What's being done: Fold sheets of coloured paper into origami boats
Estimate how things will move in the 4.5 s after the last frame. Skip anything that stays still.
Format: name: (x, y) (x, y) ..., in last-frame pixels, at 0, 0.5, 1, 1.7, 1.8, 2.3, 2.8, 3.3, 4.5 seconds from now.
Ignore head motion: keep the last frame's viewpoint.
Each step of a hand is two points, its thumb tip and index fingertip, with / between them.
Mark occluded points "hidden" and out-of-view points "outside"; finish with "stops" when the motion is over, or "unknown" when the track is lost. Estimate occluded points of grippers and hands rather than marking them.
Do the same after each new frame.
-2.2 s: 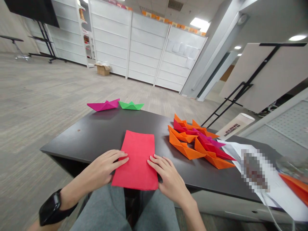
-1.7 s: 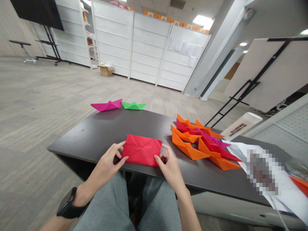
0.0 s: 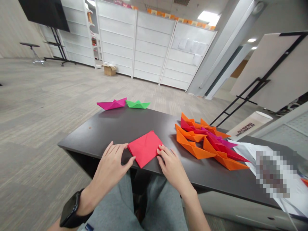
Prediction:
red sheet of origami paper: (145, 148) (139, 145) (140, 147) (139, 145) (138, 145) (136, 148) (137, 149) stops
left hand: (133, 156)/(130, 147) (132, 166)/(141, 158) (141, 168)/(146, 163) (138, 169)/(143, 160) (138, 172)/(144, 161) (136, 175)/(145, 166) (123, 176)/(139, 170) (131, 153)/(135, 146) (136, 162)/(142, 153)
right hand: (160, 157)/(156, 153) (151, 156)/(145, 148) (160, 171)/(151, 162) (147, 162)/(145, 151) (146, 164)/(145, 151) (145, 165)/(142, 153) (144, 164)/(143, 150) (144, 164)/(141, 155) (143, 154)/(141, 155)

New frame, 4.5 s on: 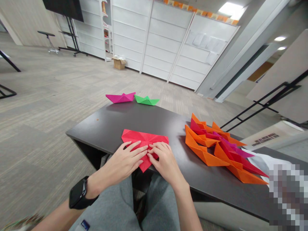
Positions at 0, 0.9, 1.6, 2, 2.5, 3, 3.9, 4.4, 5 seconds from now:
red sheet of origami paper: (145, 146) (146, 146) (148, 168) (150, 157) (149, 154) (149, 155) (151, 149) stops
left hand: (142, 161)/(149, 153) (142, 160)/(145, 147) unknown
right hand: (150, 154)/(148, 154) (150, 154)/(145, 150) (167, 176)/(161, 167) (172, 161)/(178, 149) (168, 157)/(163, 155) (166, 177)/(163, 161) (172, 160)/(168, 158) (160, 176)/(158, 158) (167, 175)/(163, 160)

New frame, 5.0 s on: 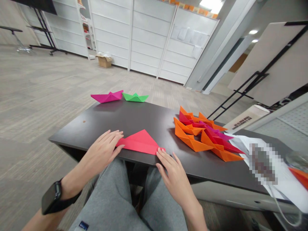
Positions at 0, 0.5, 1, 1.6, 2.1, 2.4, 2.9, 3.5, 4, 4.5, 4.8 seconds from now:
red sheet of origami paper: (141, 143) (141, 147) (143, 150) (142, 149) (142, 148) stops
left hand: (122, 147)/(123, 139) (124, 146)/(127, 141) (125, 148)/(127, 147) (127, 149)/(128, 146) (126, 148)/(127, 145) (126, 147)/(126, 144) (127, 150)/(127, 146) stops
right hand: (159, 164)/(154, 152) (162, 156)/(161, 149) (162, 158)/(165, 144) (164, 157)/(165, 160) (164, 156)/(164, 153) (165, 168)/(160, 156) (168, 156)/(167, 152) (169, 153)/(168, 150) (167, 156)/(170, 161) (171, 157)/(165, 159) (168, 158)/(171, 152)

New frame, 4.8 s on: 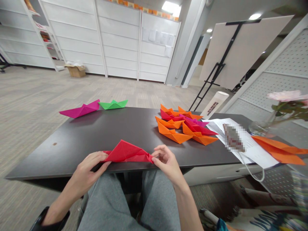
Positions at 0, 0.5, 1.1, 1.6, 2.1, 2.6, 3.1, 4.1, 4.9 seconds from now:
left hand: (109, 164)/(109, 160) (109, 164)/(109, 161) (109, 164)/(110, 160) (109, 163)/(110, 160) (108, 162)/(110, 161) (104, 159)/(109, 154) (102, 154)/(103, 156) (101, 154)/(103, 156) (106, 157)/(107, 158)
right hand: (152, 157)/(155, 151) (152, 160)/(154, 157) (154, 163)/(148, 160) (152, 155)/(154, 151) (147, 157)/(149, 160) (149, 155)/(145, 152) (152, 153)/(151, 151) (152, 154)/(151, 152) (150, 156)/(150, 152)

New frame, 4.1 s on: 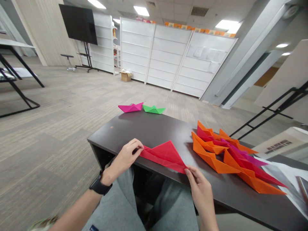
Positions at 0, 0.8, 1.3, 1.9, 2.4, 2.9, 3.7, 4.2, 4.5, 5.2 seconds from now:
red sheet of origami paper: (165, 157) (165, 159) (164, 156) (164, 155) (163, 154) (165, 157) (162, 173) (157, 169) (162, 160) (163, 152)
left hand: (142, 148)/(143, 151) (144, 153)/(144, 154) (144, 151)/(142, 154) (143, 150)/(139, 149) (143, 150)/(143, 151) (144, 153)/(142, 152) (139, 150)/(142, 155) (137, 148)/(139, 153) (138, 151)/(138, 156) (142, 151)/(139, 149)
right hand: (186, 169)/(183, 168) (183, 171)/(182, 167) (185, 168)/(181, 167) (183, 167)/(182, 160) (184, 167)/(180, 166) (183, 168)/(179, 167) (186, 180)/(182, 178) (183, 177)/(174, 174) (186, 174)/(180, 170) (185, 164)/(181, 161)

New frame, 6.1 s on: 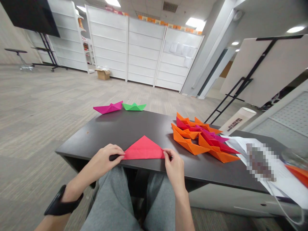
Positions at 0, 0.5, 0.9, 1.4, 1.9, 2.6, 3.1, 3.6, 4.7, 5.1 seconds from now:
red sheet of origami paper: (144, 150) (142, 151) (141, 157) (140, 155) (143, 153) (142, 155) (139, 155) (139, 156) (136, 160) (137, 161)
left hand: (123, 156)/(125, 157) (122, 162)/(125, 160) (118, 158)/(121, 163) (131, 193)/(122, 192) (142, 168)/(141, 167) (132, 157)/(131, 158) (124, 155)/(122, 154) (122, 158)/(123, 154) (125, 161)/(133, 159) (128, 168)/(137, 163)
right hand: (165, 151)/(162, 151) (155, 161)/(150, 153) (151, 169)/(147, 165) (151, 166)/(147, 162) (153, 161)/(147, 156) (151, 159)/(153, 152) (148, 152)/(149, 144) (148, 148)/(149, 140) (146, 168)/(136, 161) (146, 172)/(137, 157)

